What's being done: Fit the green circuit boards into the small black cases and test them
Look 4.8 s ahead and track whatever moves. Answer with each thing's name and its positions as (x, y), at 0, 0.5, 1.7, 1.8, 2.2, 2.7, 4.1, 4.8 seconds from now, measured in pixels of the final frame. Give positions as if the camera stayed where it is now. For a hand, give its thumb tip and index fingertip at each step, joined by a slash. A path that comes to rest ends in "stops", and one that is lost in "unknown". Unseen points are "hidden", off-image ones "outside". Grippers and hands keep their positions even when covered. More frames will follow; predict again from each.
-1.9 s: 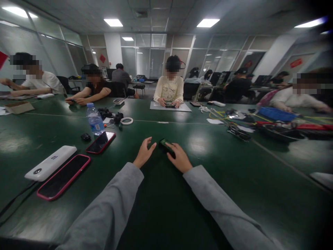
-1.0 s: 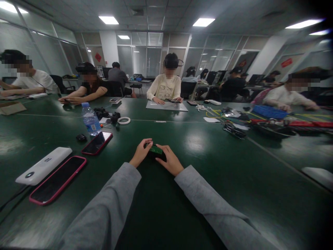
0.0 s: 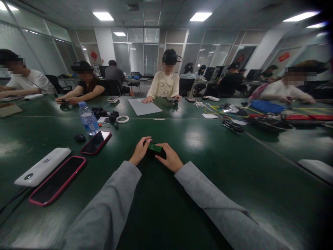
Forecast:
green circuit board with small screen: (155, 148) (154, 148) (154, 148) (154, 148) (154, 148) (161, 142) hidden (152, 143)
small black case: (156, 151) (154, 151) (155, 151) (155, 151) (155, 151) (162, 144) (158, 144) (153, 147)
left hand: (150, 140)/(151, 138) (149, 140)/(152, 138) (151, 141)/(153, 138) (150, 140)/(152, 138) (149, 138)/(152, 138) (156, 143)/(152, 137) (150, 138)/(159, 141) (144, 136)/(156, 139)

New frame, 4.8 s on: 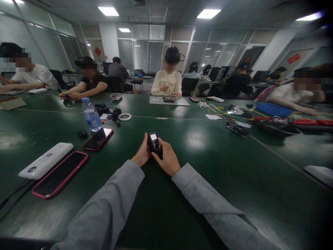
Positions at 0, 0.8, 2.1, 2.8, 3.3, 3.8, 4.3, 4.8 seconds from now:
small black case: (156, 146) (163, 141) (162, 142) (164, 142) (168, 140) (169, 140) (246, 150) (247, 149)
left hand: (147, 134)/(159, 138) (145, 134)/(157, 137) (145, 134)/(154, 139) (145, 134)/(156, 138) (143, 133)/(155, 136) (143, 132)/(154, 134) (140, 132)/(153, 134) (143, 132)/(155, 135)
right hand: (155, 153)/(158, 139) (167, 145)/(166, 135) (163, 150)/(163, 136) (162, 148)/(168, 138) (176, 141)/(172, 138) (170, 145)/(175, 135) (244, 152)/(254, 146) (231, 144)/(244, 136)

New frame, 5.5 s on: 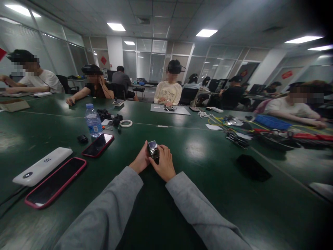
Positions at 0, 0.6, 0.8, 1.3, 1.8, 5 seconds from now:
right hand: (151, 158)/(157, 145) (153, 157)/(157, 146) (154, 158)/(156, 146) (154, 157)/(159, 143) (159, 152)/(164, 141) unknown

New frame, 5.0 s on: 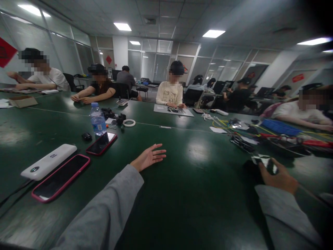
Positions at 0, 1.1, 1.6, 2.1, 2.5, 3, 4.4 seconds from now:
green circuit board with small screen: hidden hidden hidden (259, 168) (257, 169) (246, 161) (161, 157)
small black case: (256, 171) (256, 171) (256, 171) (256, 171) (252, 171) (248, 167) (163, 161)

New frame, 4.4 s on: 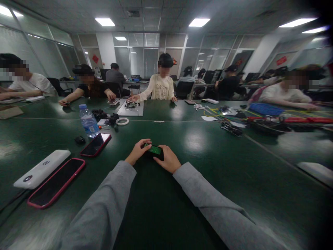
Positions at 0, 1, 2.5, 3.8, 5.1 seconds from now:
small black case: (155, 153) (156, 148) (156, 150) (151, 150) (163, 144)
left hand: (151, 145)/(151, 140) (150, 143)/(151, 139) (150, 146)/(151, 140) (138, 137)/(153, 138) (140, 137)/(153, 139)
right hand: (155, 158)/(157, 148) (158, 154)/(160, 144) (160, 150)/(160, 145) (148, 163)/(154, 143) (159, 149)/(167, 138)

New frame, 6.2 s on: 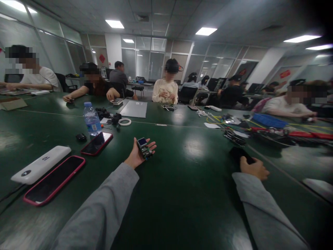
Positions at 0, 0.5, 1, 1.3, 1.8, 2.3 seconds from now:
green circuit board with small screen: (145, 148) (146, 148) (148, 146) (153, 144) (163, 146) (201, 147)
right hand: (242, 159)/(254, 160) (196, 150)/(200, 142) (150, 155)/(148, 145) (154, 154)/(157, 141) (158, 150)/(162, 145) (203, 143)/(203, 142)

